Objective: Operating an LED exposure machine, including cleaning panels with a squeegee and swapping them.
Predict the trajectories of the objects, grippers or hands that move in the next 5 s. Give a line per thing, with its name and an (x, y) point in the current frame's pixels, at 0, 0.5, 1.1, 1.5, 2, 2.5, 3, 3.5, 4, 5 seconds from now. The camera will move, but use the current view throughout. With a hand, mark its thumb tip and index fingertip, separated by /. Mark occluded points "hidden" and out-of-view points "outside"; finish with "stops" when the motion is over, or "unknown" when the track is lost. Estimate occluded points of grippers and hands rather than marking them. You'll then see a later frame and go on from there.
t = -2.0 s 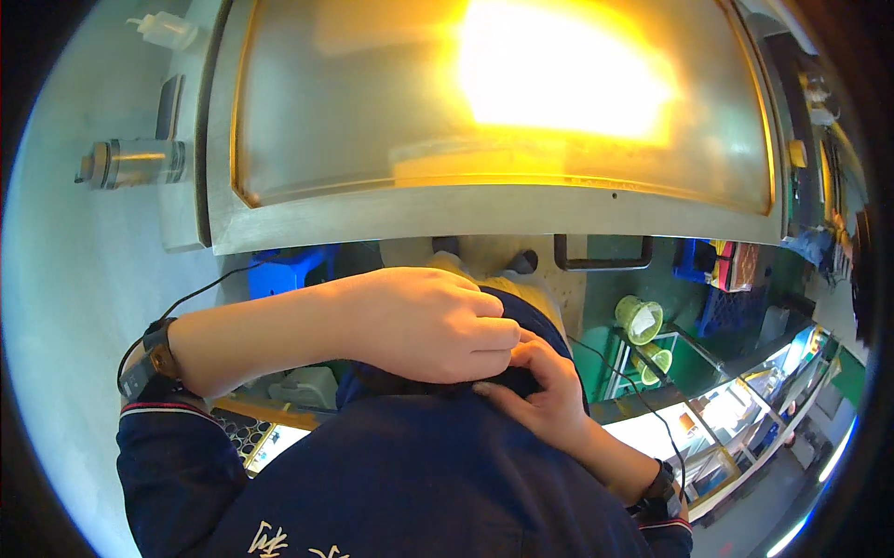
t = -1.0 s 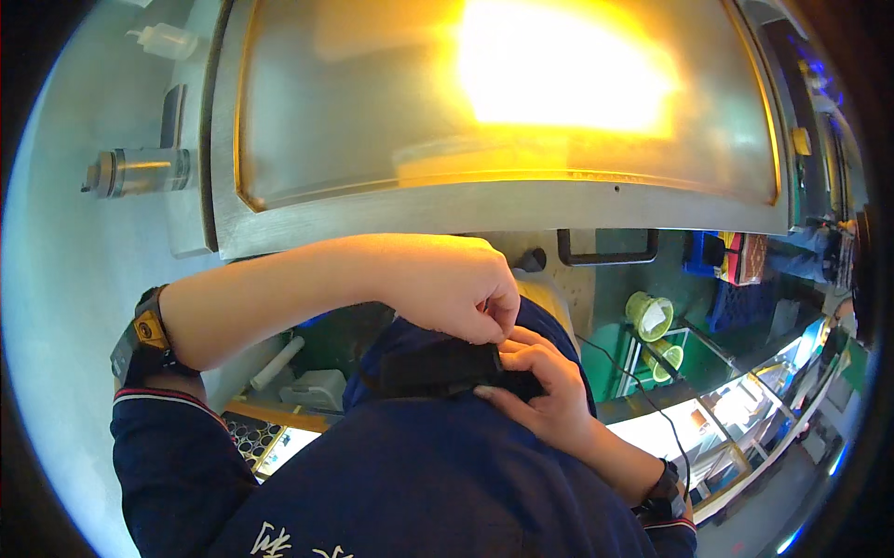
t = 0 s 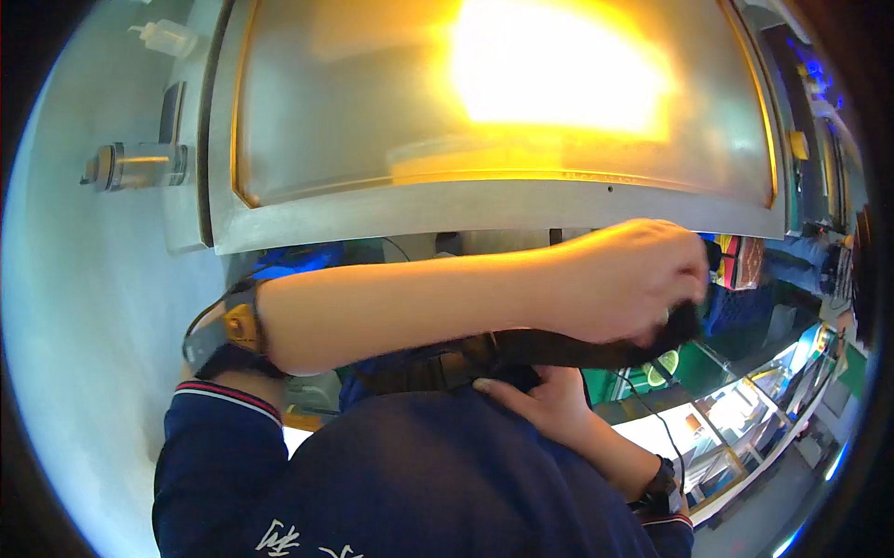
left hand: (696, 300)/(685, 296) (596, 325)/(601, 266) (605, 385)/(600, 353) (617, 375)/(599, 362) (565, 316)/(557, 313) (535, 314)/(534, 300) (591, 308)/(583, 288) (676, 317)/(661, 300) (649, 376)/(632, 357) (617, 351)/(602, 326)
right hand: (481, 389)/(493, 348) (530, 381)/(542, 334) (643, 328)/(631, 333) (657, 312)/(658, 310) (597, 276)/(580, 289) (577, 285)/(562, 306) (717, 241)/(710, 240) (772, 175)/(794, 179) (758, 192)/(757, 175) (652, 318)/(644, 305)

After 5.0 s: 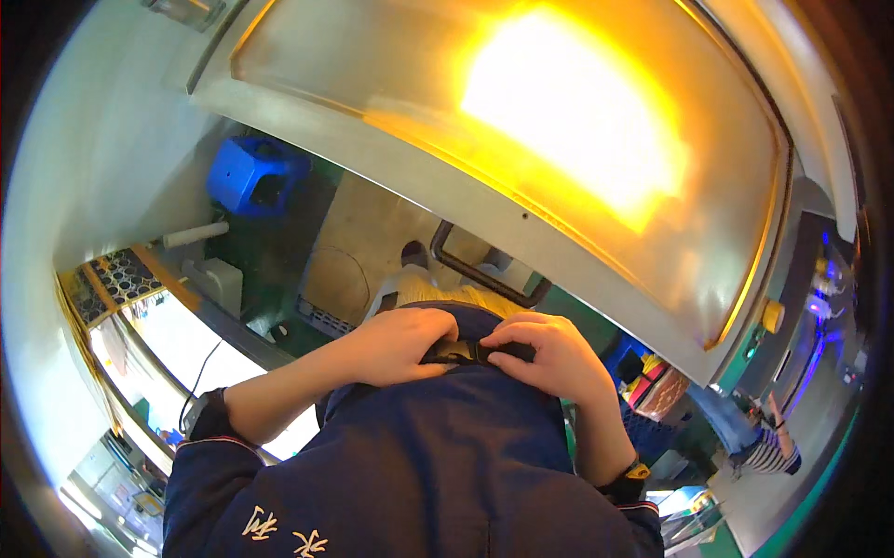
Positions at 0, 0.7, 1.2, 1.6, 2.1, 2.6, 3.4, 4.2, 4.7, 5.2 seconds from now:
steel-framed clear lid with black handle (lower exposure tray): hidden hidden hidden (713, 64) (713, 64) (466, 88) hidden outside outside outside
thin gray patterned panel: hidden hidden hidden hidden (533, 17) (533, 17) (533, 17) (508, 81) (509, 207) (296, 475)
left hand: (444, 372)/(446, 340) (552, 367)/(536, 340) (557, 370)/(540, 341) (537, 380)/(527, 345) (392, 329)/(401, 292) (277, 190)/(291, 192) unknown
right hand: (493, 359)/(494, 343) (574, 358)/(560, 331) (585, 357)/(575, 335) (587, 363)/(576, 340) (529, 200)/(545, 170) (493, 265)/(514, 265) (487, 140)/(515, 114) (546, 150)/(579, 173) (466, 297)/(463, 296) (283, 408)/(293, 401)

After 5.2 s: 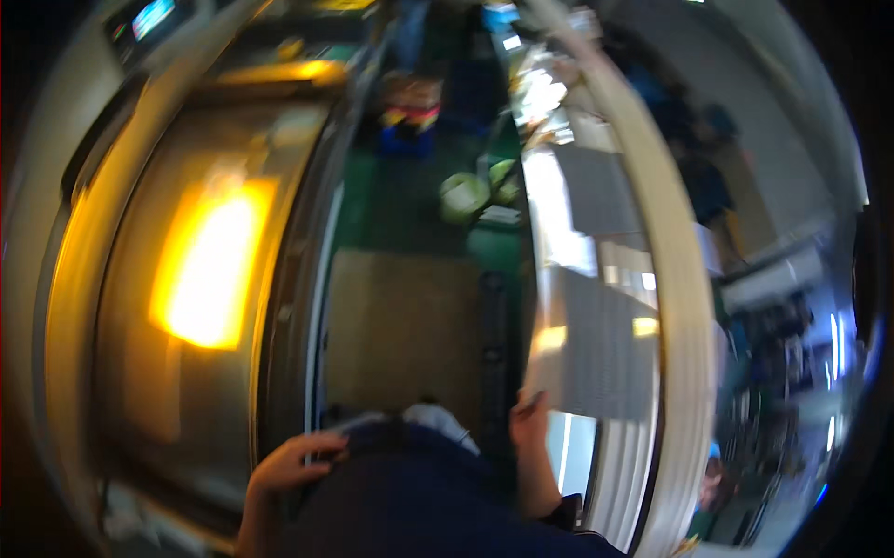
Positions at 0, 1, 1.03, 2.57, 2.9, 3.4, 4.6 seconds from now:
thin gray patterned panel: (594, 346) (541, 410) stops
left hand: (332, 470)/(342, 444) (452, 484)/(438, 467) (450, 484)/(435, 465) (428, 504)/(411, 495) (425, 494)/(406, 484) (430, 494)/(414, 485) (426, 474)/(430, 463)
right hand: (547, 393)/(537, 389) (464, 477)/(450, 458) (461, 476)/(447, 457) (462, 475)/(459, 461) (446, 493)/(438, 474) (458, 484)/(455, 469) (664, 400)/(686, 379)

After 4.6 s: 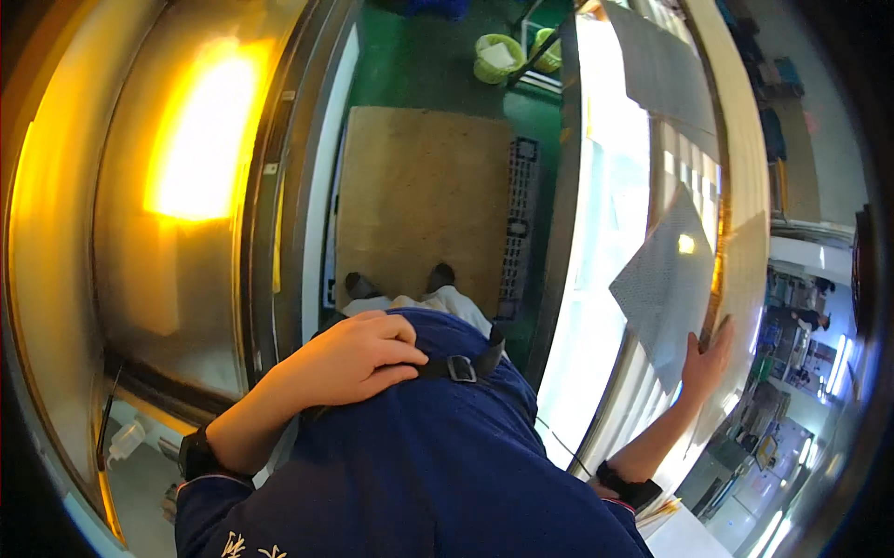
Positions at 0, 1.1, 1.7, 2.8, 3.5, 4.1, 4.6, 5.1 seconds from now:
steel-framed clear lid with black handle (lower exposure tray): (56, 265) (56, 265) (56, 265) (200, 206) (194, 184) stops
thin gray patterned panel: (738, 314) (177, 231) (165, 235) (150, 238) stops
left hand: (410, 378)/(417, 363) (207, 291)/(206, 275) (228, 245)/(211, 252) (244, 333)/(250, 313) (241, 264)/(240, 248) (247, 249)/(249, 238) (294, 280)/(323, 251) (380, 328)/(396, 329)
right hand: (697, 335)/(725, 319) (239, 177)/(213, 192) (297, 86)/(273, 72) (345, 139)/(344, 119) (256, 213)/(255, 209) (273, 199)/(282, 192) (326, 149)/(311, 142) (328, 180)/(319, 176)

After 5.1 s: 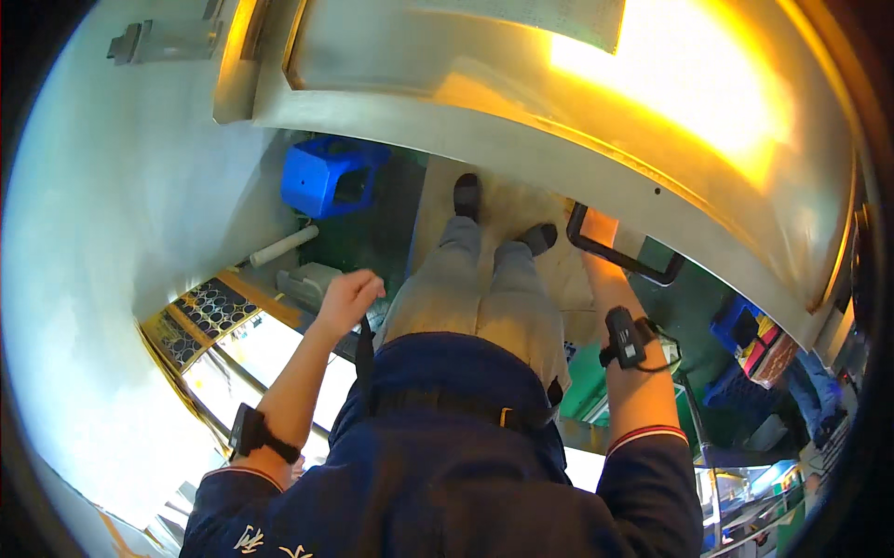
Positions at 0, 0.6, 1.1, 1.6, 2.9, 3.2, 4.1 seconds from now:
long yellow squeegee with blue edge: hidden (537, 281) (534, 102) outside hidden (566, 97) (636, 167)
left hand: (378, 284)/(377, 296) (449, 278)/(482, 221) (425, 105)/(461, 69) outside unknown
right hand: (580, 201)/(589, 189) (607, 342)/(603, 308) (618, 153)/(607, 117) unknown

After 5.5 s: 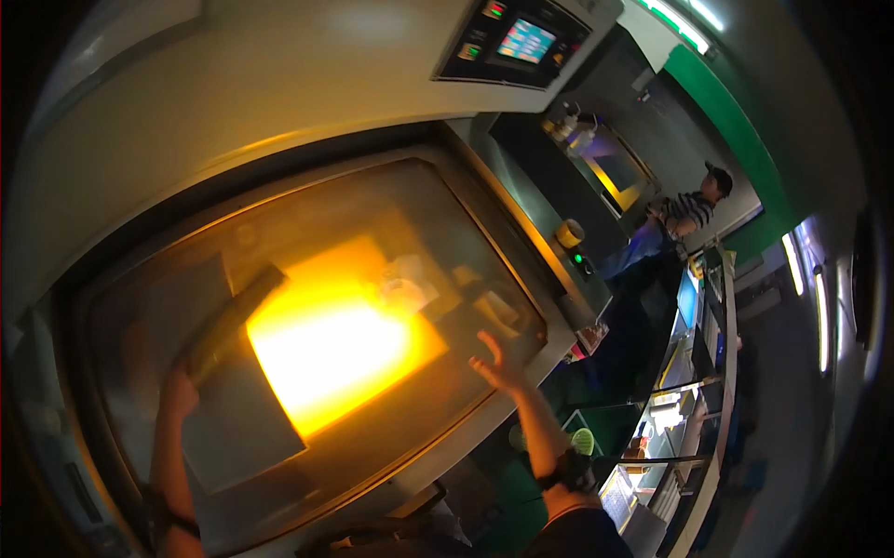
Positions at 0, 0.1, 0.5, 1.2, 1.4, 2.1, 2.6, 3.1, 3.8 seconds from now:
steel-framed clear lid with black handle (upper exposure tray): hidden hidden hidden hidden hidden hidden hidden (263, 337) (194, 358)
long yellow squeegee with blue edge: (230, 328) (292, 389) (375, 478) (378, 555) outside (370, 509) (366, 412) stops
left hand: (189, 388)/(186, 366) (237, 448)/(236, 422) (344, 529)/(336, 496) outside outside outside/(340, 542) (355, 465)/(335, 454) (507, 544)/(504, 520) outside
right hand: (469, 359)/(480, 330) (520, 328)/(535, 304) (560, 285)/(586, 268) (492, 406)/(499, 385) (508, 399)/(512, 386) (490, 495)/(492, 496) (538, 523)/(530, 521) (490, 486)/(479, 481) (318, 405)/(302, 370)

